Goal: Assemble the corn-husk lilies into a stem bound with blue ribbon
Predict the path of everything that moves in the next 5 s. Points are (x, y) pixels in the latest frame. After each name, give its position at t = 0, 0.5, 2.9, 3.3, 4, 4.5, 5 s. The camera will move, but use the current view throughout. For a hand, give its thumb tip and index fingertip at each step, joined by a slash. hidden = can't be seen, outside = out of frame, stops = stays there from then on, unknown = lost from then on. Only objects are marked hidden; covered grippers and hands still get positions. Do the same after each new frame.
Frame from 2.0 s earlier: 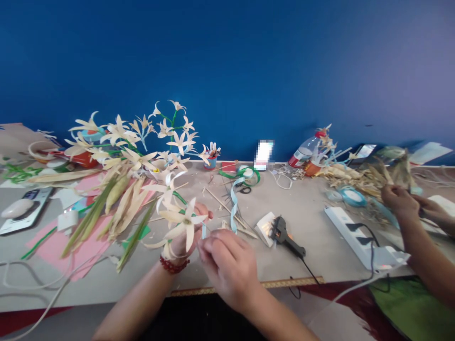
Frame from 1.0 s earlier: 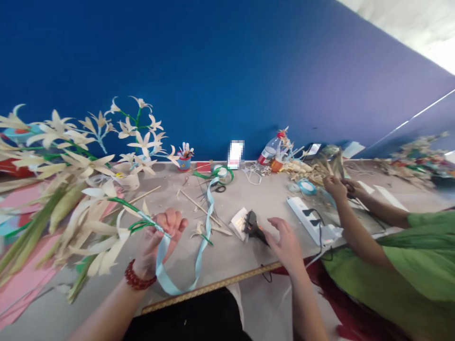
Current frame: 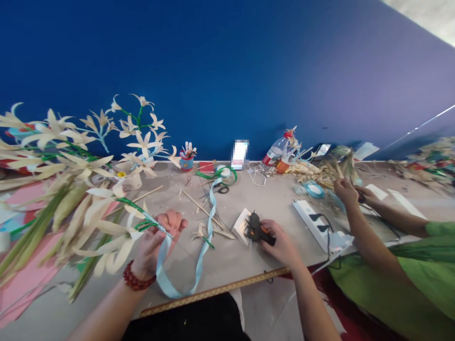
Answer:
corn-husk lily spray with green stems: (128, 214) (129, 215) hidden (141, 217) (140, 216) (139, 216) (129, 214)
light blue ribbon: (181, 294) (180, 294) hidden (173, 299) stops
black hot glue gun: (259, 230) (271, 222) (202, 254) (203, 255) (205, 255) (207, 255) (263, 229)
right hand: (266, 242)/(261, 230) (274, 227)/(265, 227) (207, 263)/(206, 273) (208, 264)/(205, 270) (207, 265)/(208, 272) (209, 263)/(208, 271) (257, 235)/(260, 228)

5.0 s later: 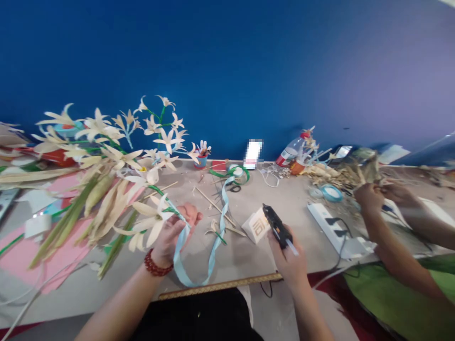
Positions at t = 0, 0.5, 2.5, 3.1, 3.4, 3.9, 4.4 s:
corn-husk lily spray with green stems: (155, 203) (159, 204) (176, 206) (177, 202) stops
black hot glue gun: (277, 227) (270, 231) stops
single small corn-husk lily: (215, 230) (215, 230) (218, 207) (209, 212) (208, 206) (203, 203) (201, 202)
left hand: (184, 222)/(185, 226) (187, 221)/(186, 225) (193, 224)/(197, 227) (195, 223)/(196, 223) (197, 223)/(198, 218) (194, 222)/(195, 219) (195, 222)/(193, 219)
right hand: (270, 233)/(273, 227) (275, 240)/(274, 227) (211, 224)/(212, 220) (203, 225)/(201, 227) (202, 222)/(207, 226) (201, 220)/(202, 223) (200, 222)/(199, 221)

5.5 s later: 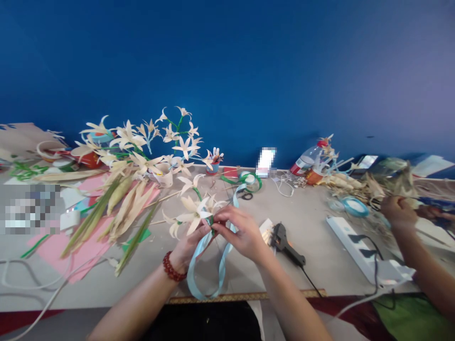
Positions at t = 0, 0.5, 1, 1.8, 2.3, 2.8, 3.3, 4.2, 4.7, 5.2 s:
corn-husk lily spray with green stems: (193, 205) (193, 205) (193, 205) (193, 205) (192, 205) (189, 206) (188, 195) (188, 193) (190, 196) (191, 197)
light blue ribbon: (205, 296) (205, 296) (205, 295) (205, 296) (205, 297) (206, 295) (210, 285) (208, 281) (209, 287) (209, 290)
single small corn-husk lily: (215, 207) (215, 207) (214, 207) (214, 206) (213, 206) (212, 205) (212, 196) (212, 192) (214, 195) (214, 196)
left hand: (211, 226)/(208, 225) (211, 226)/(208, 225) (211, 226)/(208, 225) (212, 225)/(209, 226) (211, 225)/(210, 223) (207, 225)/(207, 223) (207, 216)/(203, 215) (207, 212)/(203, 210) (209, 215)/(206, 212) (210, 216)/(206, 213)
right hand: (215, 226)/(214, 224) (215, 226)/(214, 224) (215, 226)/(215, 224) (215, 226)/(214, 224) (215, 226)/(214, 224) (214, 228)/(213, 224) (212, 218)/(211, 216) (210, 213)/(210, 211) (212, 215)/(212, 213) (213, 217)/(213, 215)

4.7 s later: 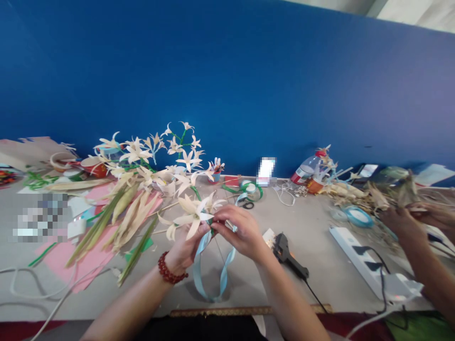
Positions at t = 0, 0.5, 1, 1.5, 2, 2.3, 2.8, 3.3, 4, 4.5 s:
right hand: (214, 225)/(213, 224) (215, 227)/(214, 225) (215, 228)/(214, 226) (215, 227)/(214, 225) (216, 228)/(215, 226) (214, 229)/(214, 227) (213, 227)/(212, 226) (213, 230)/(213, 226) (225, 233)/(225, 222) (208, 247)/(200, 251)

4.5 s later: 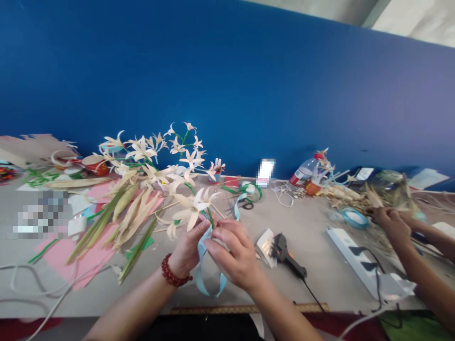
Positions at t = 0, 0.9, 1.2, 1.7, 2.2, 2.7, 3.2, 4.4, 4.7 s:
corn-husk lily spray with green stems: (192, 203) (189, 211) (188, 213) (190, 215) (192, 214) (193, 214) (196, 213) (196, 213) (200, 214)
light blue ribbon: (210, 292) (217, 280) (220, 276) (228, 272) (230, 272) (231, 274) (232, 275) (236, 274) (237, 275)
single small corn-husk lily: (210, 200) (206, 204) (205, 207) (210, 208) (212, 208) (212, 211) (213, 213) (226, 210) (232, 211)
left hand: (211, 221)/(210, 225) (212, 223)/(208, 228) (210, 224)/(209, 225) (213, 227)/(211, 230) (213, 229)/(212, 233) (213, 232)/(214, 237) (216, 233)/(215, 234) (215, 234)/(217, 231) (216, 235)/(216, 236)
right hand: (211, 245)/(203, 248) (221, 235)/(215, 233) (219, 233)/(219, 232) (220, 232)/(223, 234) (219, 232)/(224, 235) (220, 234)/(224, 235) (221, 234)/(224, 241) (223, 237)/(223, 234) (225, 236)/(225, 233)

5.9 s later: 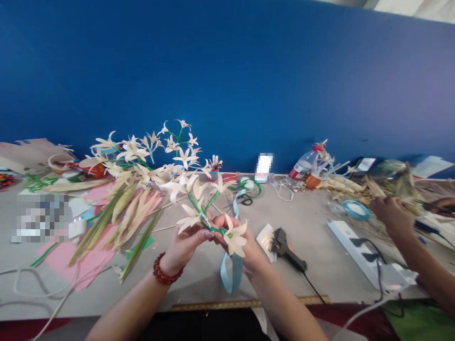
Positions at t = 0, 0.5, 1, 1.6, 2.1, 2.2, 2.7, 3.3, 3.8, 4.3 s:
corn-husk lily spray with green stems: (200, 208) (201, 209) (203, 209) (205, 207) (203, 211) (200, 214) (185, 218) (179, 216) (181, 209) (188, 206)
light blue ribbon: (231, 274) (228, 273) (229, 270) (228, 270) (225, 271) (220, 271) (217, 274) (223, 266) (218, 265) (222, 265)
single small corn-husk lily: (233, 236) (209, 244) (193, 246) (181, 234) hidden hidden hidden hidden hidden hidden
left hand: (211, 232)/(212, 228) (209, 228)/(208, 223) (210, 230)/(208, 225) (211, 225)/(209, 225) (211, 222)/(207, 220) stops
right hand: (215, 236)/(217, 232) (215, 230)/(218, 228) (215, 232)/(219, 230) (216, 231)/(218, 230) (217, 228)/(218, 228) (218, 229)/(217, 228) (217, 233)/(212, 227) (217, 227)/(217, 229) (215, 227)/(216, 227) (213, 226)/(216, 226)

